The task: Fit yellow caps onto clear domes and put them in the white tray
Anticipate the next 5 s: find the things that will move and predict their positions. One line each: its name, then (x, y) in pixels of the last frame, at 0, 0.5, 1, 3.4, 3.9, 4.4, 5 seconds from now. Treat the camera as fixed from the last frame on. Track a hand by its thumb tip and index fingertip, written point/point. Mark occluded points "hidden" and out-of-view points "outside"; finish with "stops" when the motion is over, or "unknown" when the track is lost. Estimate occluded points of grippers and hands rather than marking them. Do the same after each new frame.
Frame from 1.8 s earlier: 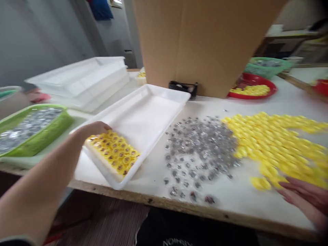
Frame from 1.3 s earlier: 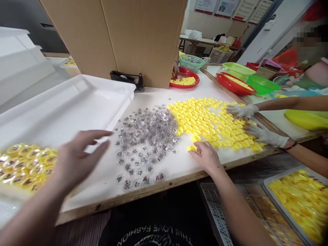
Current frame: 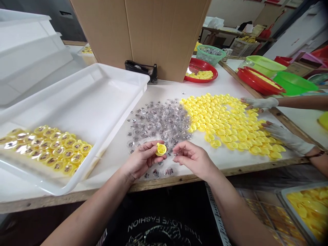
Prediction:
yellow cap: (161, 149) (160, 150) (161, 150) (29, 126) hidden hidden hidden
clear dome: (173, 154) (163, 150) (163, 150) hidden hidden hidden hidden
yellow cap: hidden hidden hidden hidden (209, 137) (219, 143) (177, 158)
left hand: (160, 148)/(163, 143) (161, 150)/(161, 145) (161, 152)/(161, 145) (38, 121)/(34, 122) unknown
right hand: (175, 158)/(175, 151) (163, 155)/(162, 150) (165, 156)/(162, 151) unknown

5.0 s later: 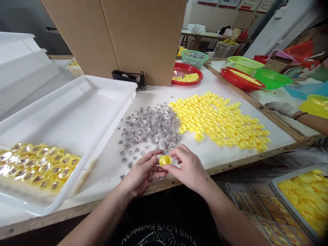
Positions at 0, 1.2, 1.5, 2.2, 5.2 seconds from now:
yellow cap: (165, 161) (147, 156) (146, 159) (146, 160) hidden
clear dome: hidden (155, 155) (151, 157) (149, 159) hidden
left hand: (158, 157)/(162, 152) (145, 153)/(150, 149) (145, 153)/(150, 153) (145, 156)/(149, 154) unknown
right hand: (169, 162)/(172, 158) (156, 157)/(154, 152) (151, 158)/(150, 152) (152, 162)/(148, 156) (195, 147)/(197, 143)

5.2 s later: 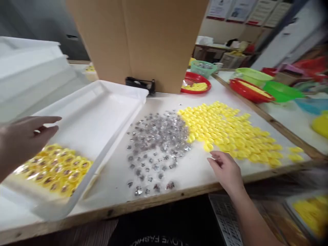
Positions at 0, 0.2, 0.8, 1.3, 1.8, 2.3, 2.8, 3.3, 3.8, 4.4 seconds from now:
yellow cap: (208, 146) (208, 146) (207, 165) (190, 174) (161, 159) (167, 166) (161, 161) (164, 164) (165, 167) (164, 167)
clear dome: hidden hidden hidden hidden (178, 166) (176, 164) (177, 168) (167, 162) (167, 166) (165, 166)
right hand: (213, 161)/(214, 157) (220, 157)/(224, 150) (206, 166)/(208, 163) (186, 177)/(186, 167) (181, 170)/(176, 164) (181, 165)/(176, 159) (180, 170)/(179, 166) (168, 161)/(165, 156) (168, 172)/(167, 165) (167, 170)/(165, 169)

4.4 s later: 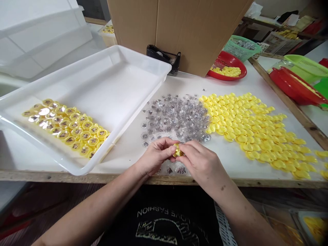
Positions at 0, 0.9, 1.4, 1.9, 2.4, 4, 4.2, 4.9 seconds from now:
yellow cap: (177, 150) (181, 151) (167, 145) (110, 129) (102, 133) stops
yellow cap: hidden hidden hidden hidden hidden (228, 134) (205, 146) (192, 157)
clear dome: hidden hidden hidden hidden hidden (208, 159) (211, 155) (194, 156)
left hand: (178, 149)/(178, 146) (186, 158)/(180, 152) (166, 144)/(163, 136) (116, 127)/(118, 126) (122, 106)/(122, 105) (216, 139)/(217, 131) (199, 151)/(197, 142) (190, 163)/(189, 152)
right hand: (179, 154)/(177, 153) (182, 157)/(182, 150) (191, 155)/(190, 142) (202, 156)/(202, 147) (190, 156)/(185, 152) (199, 162)/(197, 155) (206, 162)/(206, 152) (196, 160)/(190, 153)

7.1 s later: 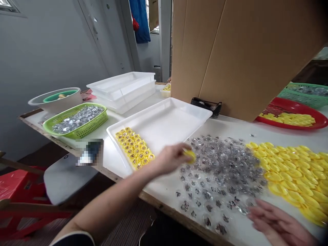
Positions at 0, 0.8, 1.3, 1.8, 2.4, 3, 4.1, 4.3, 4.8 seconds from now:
yellow cap: (190, 156) (164, 155) stops
clear dome: (190, 154) (164, 154) stops
yellow cap: hidden hidden (313, 213) (257, 223) (233, 200) (233, 202) (237, 206) (239, 208) (240, 212)
clear dome: hidden hidden hidden hidden (268, 218) (260, 226) (239, 206) (240, 207) (241, 210)
left hand: (188, 159)/(187, 153) (161, 143)/(160, 141) (226, 205)/(226, 205) (251, 212)/(256, 213) (229, 193)/(236, 192) (230, 196)/(237, 195) (236, 198)/(239, 200) (239, 202)/(240, 201) (241, 204)/(241, 204)

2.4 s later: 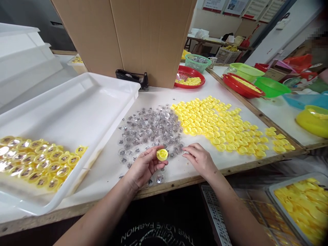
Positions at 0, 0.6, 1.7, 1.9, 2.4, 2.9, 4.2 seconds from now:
yellow cap: (162, 154) (162, 156) (162, 158) (163, 159) (164, 161) (164, 159) (164, 157)
clear dome: (182, 152) (179, 160) (163, 157) stops
left hand: (158, 151)/(163, 147) (159, 153)/(164, 149) (160, 153)/(164, 152) (162, 155)/(164, 152) (162, 155)/(165, 154) (162, 155)/(164, 155) (162, 158)/(164, 151)
right hand: (185, 153)/(181, 151) (179, 165)/(177, 162) (166, 157)/(163, 153) (165, 161)/(162, 155) (166, 164)/(164, 158) (166, 162)/(162, 157) (168, 161)/(165, 156)

